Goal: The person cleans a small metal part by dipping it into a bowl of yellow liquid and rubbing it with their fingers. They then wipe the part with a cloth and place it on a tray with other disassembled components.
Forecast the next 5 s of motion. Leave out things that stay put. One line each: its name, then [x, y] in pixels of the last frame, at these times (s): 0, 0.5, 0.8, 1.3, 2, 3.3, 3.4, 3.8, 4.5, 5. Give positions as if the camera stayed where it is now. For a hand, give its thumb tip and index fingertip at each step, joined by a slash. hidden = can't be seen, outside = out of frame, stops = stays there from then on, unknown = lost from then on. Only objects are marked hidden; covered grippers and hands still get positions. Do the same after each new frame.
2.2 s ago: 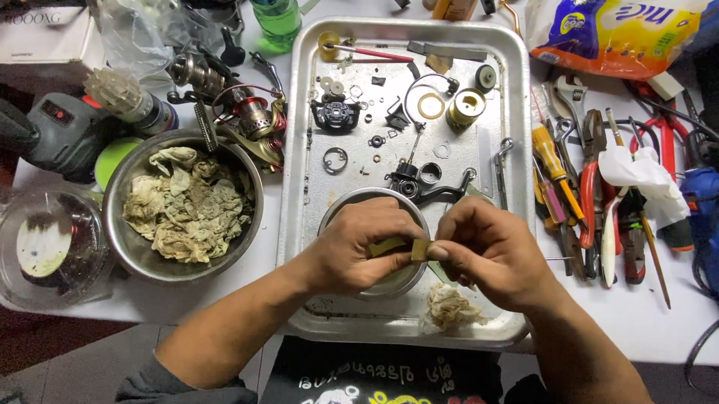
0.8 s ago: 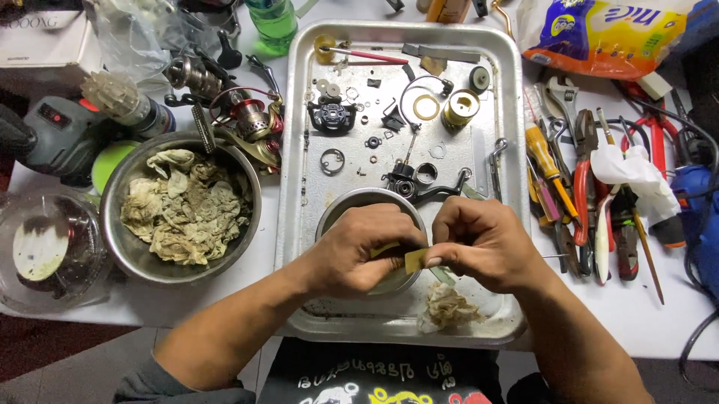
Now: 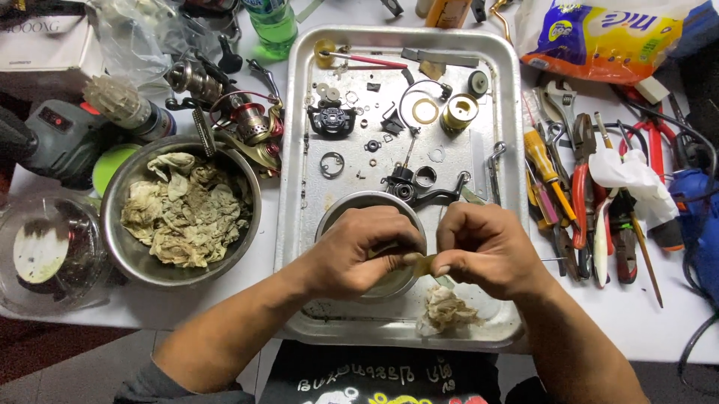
tan sandpaper strip: [424, 266] [432, 249] [411, 254] [427, 251] [421, 250] [414, 253] [415, 255] [411, 257] [448, 196] [426, 240]
small metal bushing: hidden hidden hidden hidden hidden hidden hidden hidden [400, 257] [407, 243]
left hand: [421, 252]/[424, 255] [421, 254]/[423, 255] [420, 254]/[423, 252] [420, 253]/[425, 254] [420, 254]/[424, 258] [412, 251]/[410, 258] [413, 250]/[409, 262] [414, 254]/[420, 258] [397, 253]/[406, 263] [407, 241]/[412, 250]
right hand: [426, 263]/[446, 256] [434, 250]/[449, 248] [420, 253]/[439, 255] [426, 248]/[441, 252] [422, 251]/[438, 252] [416, 257]/[432, 256] [416, 257]/[433, 254] [415, 262]/[434, 258] [460, 203]/[466, 215] [439, 249]/[447, 255]

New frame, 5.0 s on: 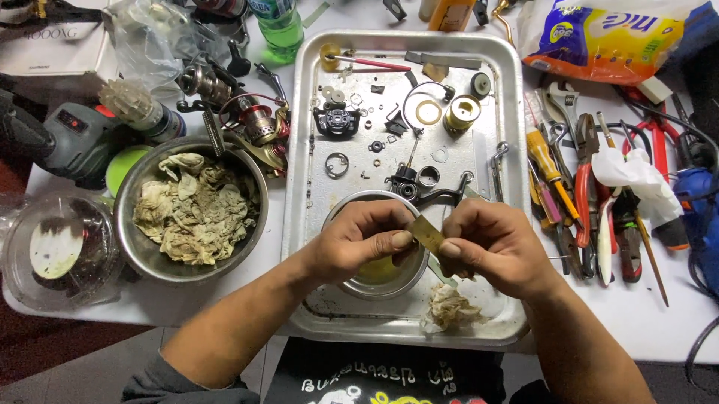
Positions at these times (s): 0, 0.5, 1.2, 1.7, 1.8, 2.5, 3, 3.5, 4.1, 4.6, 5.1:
tan sandpaper strip: [429, 236] [419, 244] [462, 178] [457, 181] [453, 184] [448, 222] stops
stained crumpled cloth: [452, 309] [452, 309] [452, 309] [452, 309] [452, 309] [452, 309] [454, 318] [427, 262] [432, 257] [448, 242] [419, 269]
left hand: [410, 237]/[415, 246] [420, 247]/[421, 258] [373, 169]/[374, 168] [380, 231]/[377, 229] [379, 235]/[368, 237] [396, 245]/[391, 246] [393, 245]/[392, 231] [410, 255]/[419, 245] [438, 244]/[442, 230] [432, 230]/[439, 232] [423, 227]/[423, 229]
right hand: [442, 244]/[450, 251] [427, 247]/[432, 257] [470, 184]/[480, 193] [471, 189]/[479, 195] [466, 192]/[478, 194] [468, 213]/[479, 200] [449, 308]/[464, 310] [434, 276]/[434, 253] [455, 252]/[456, 234] [479, 217]/[479, 213] [443, 229]/[435, 234]

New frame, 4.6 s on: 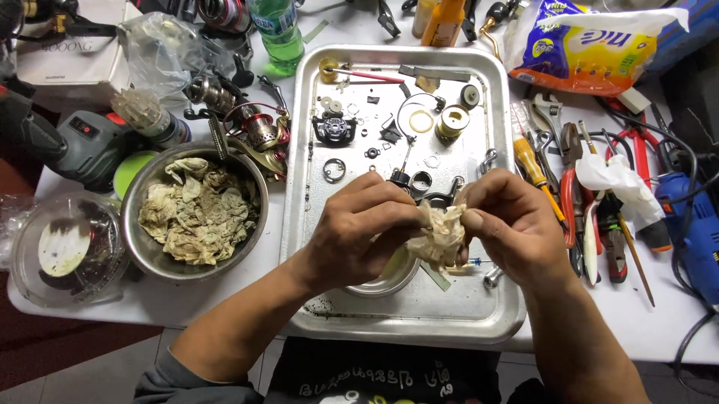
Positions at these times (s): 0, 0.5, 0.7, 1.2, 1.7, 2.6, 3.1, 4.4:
stained crumpled cloth: [438, 236] [412, 262] [429, 260] [428, 236] [416, 234] [410, 231] [413, 231] [467, 277]
left hand: [422, 223]/[429, 225] [415, 222]/[415, 224] [423, 236]/[422, 210] [420, 234]/[418, 238] [423, 231]/[423, 216] [411, 225]/[418, 216] [408, 214]/[421, 214] [312, 202]/[318, 203]
right hand: [467, 213]/[468, 210] [434, 226]/[428, 232] [447, 220]/[438, 221] [448, 212]/[435, 215] [432, 237]/[423, 218] [435, 228]/[419, 220] [436, 225]/[420, 220] [484, 267]/[486, 263]

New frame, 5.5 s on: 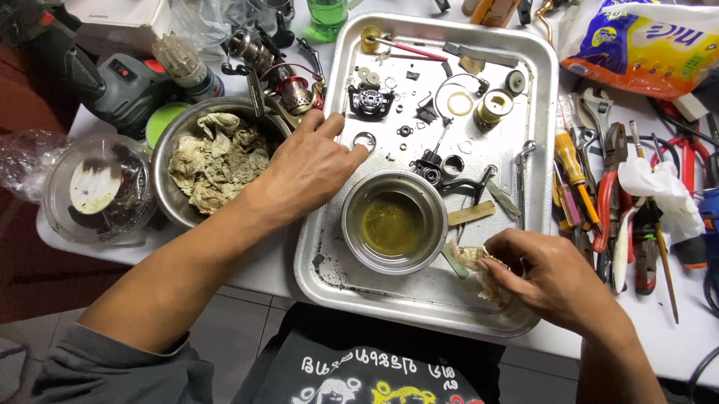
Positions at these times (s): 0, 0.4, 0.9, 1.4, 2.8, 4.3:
stained crumpled cloth: [481, 272] [477, 274] [432, 279] stops
left hand: [342, 164]/[353, 157] [381, 148]/[373, 154] [460, 102]/[446, 110] [311, 149]/[318, 155] [339, 148]/[350, 139] [319, 188]/[309, 146]
right hand: [485, 267]/[492, 263] [468, 277]/[476, 257] [453, 265]/[469, 251] [421, 223]/[420, 203] [383, 180]/[388, 176] [372, 159]/[380, 160]

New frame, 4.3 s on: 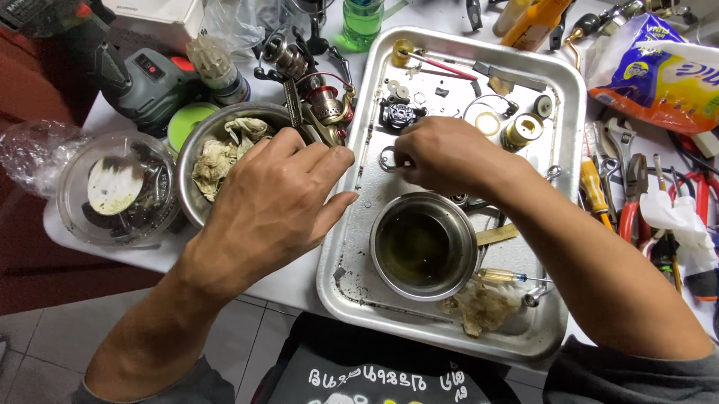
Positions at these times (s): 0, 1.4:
stained crumpled cloth: [483, 305] [534, 327]
left hand: [356, 202]/[349, 158] [517, 311]/[533, 284]
right hand: [400, 171]/[408, 172] [544, 341]/[556, 338]

